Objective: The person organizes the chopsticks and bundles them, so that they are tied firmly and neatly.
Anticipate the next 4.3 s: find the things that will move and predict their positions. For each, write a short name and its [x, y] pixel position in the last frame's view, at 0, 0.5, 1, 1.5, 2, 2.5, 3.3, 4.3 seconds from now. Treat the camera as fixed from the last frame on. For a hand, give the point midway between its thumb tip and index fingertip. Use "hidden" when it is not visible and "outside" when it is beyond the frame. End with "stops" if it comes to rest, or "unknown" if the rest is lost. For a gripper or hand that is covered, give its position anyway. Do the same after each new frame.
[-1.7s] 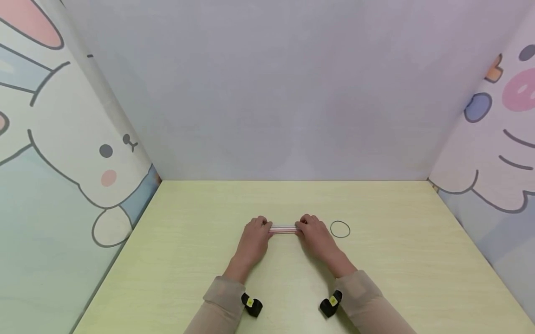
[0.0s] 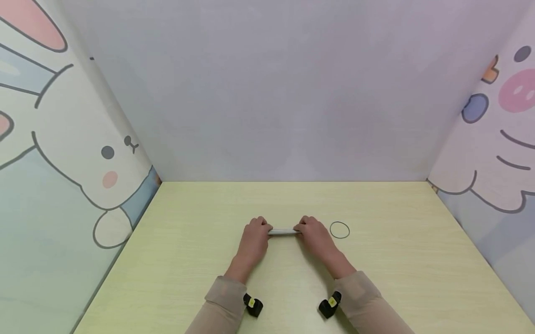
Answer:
left hand: [271, 236] [271, 234] [270, 236] [267, 236] [267, 236] [265, 235] [259, 234] [261, 223]
right hand: [296, 235] [297, 233] [296, 234] [298, 234] [299, 235] [299, 232] [300, 234] [303, 213]

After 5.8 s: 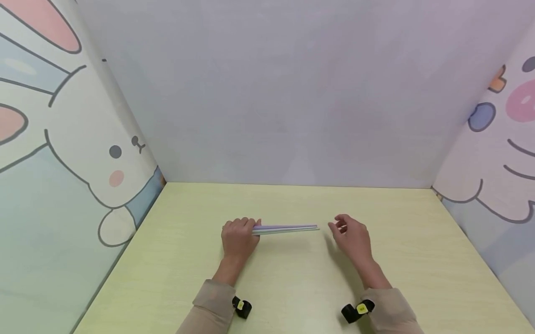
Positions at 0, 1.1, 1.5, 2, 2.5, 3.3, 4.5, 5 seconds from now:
dark elastic band: hidden hidden [321, 227] [311, 229] [309, 227] [308, 228] [312, 232] [312, 238]
right hand: [335, 225] [339, 231] [326, 229] [316, 243] [308, 243] [313, 238] [320, 230] [313, 236]

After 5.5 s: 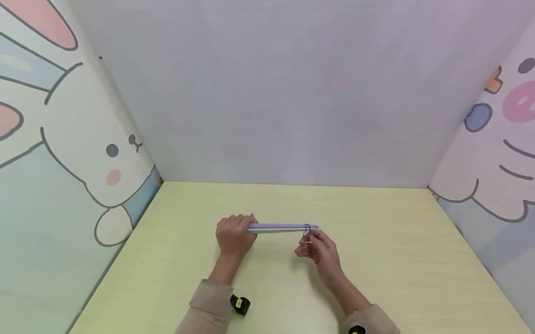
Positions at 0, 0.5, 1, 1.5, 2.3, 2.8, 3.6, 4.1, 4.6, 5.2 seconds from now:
right hand: [308, 239] [289, 250] [312, 242] [306, 237] [313, 234] [321, 237] [312, 239] [310, 242] [314, 239] [307, 243]

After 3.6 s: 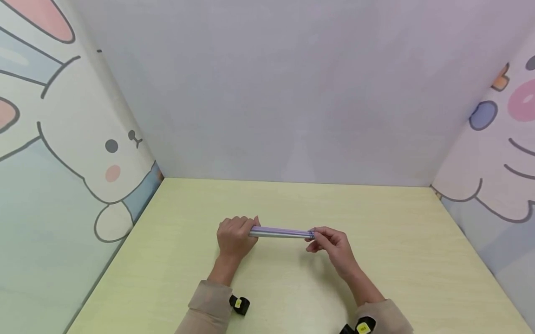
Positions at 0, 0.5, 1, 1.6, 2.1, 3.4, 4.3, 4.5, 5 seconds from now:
bundle of pastel chopsticks: [270, 232] [270, 234] [269, 232] [273, 233] [272, 233] [276, 234] [281, 237] stops
dark elastic band: [312, 235] [311, 236] [309, 234] [308, 235] [302, 236] [300, 237] [298, 239] stops
left hand: [251, 226] [251, 226] [249, 225] [253, 226] [252, 225] [256, 227] [259, 228] stops
right hand: [313, 237] [312, 241] [315, 238] [308, 241] [310, 240] [300, 243] [297, 246] [296, 245] [293, 241]

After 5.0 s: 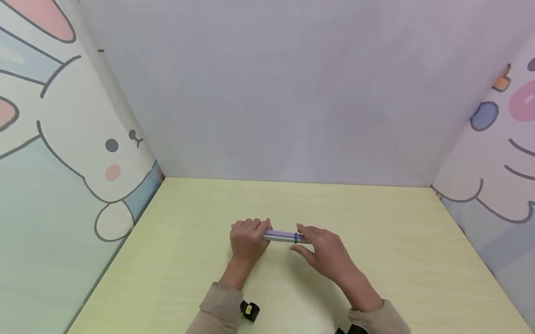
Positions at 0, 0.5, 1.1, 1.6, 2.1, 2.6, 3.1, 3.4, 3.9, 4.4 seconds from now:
dark elastic band: [296, 238] [294, 238] [290, 238] [290, 239] [285, 238] [286, 239] [277, 237] [283, 238] [276, 236] [273, 230]
right hand: [294, 241] [291, 244] [292, 244] [285, 245] [290, 244] [283, 246] [286, 244] [282, 244] [285, 241] [305, 236]

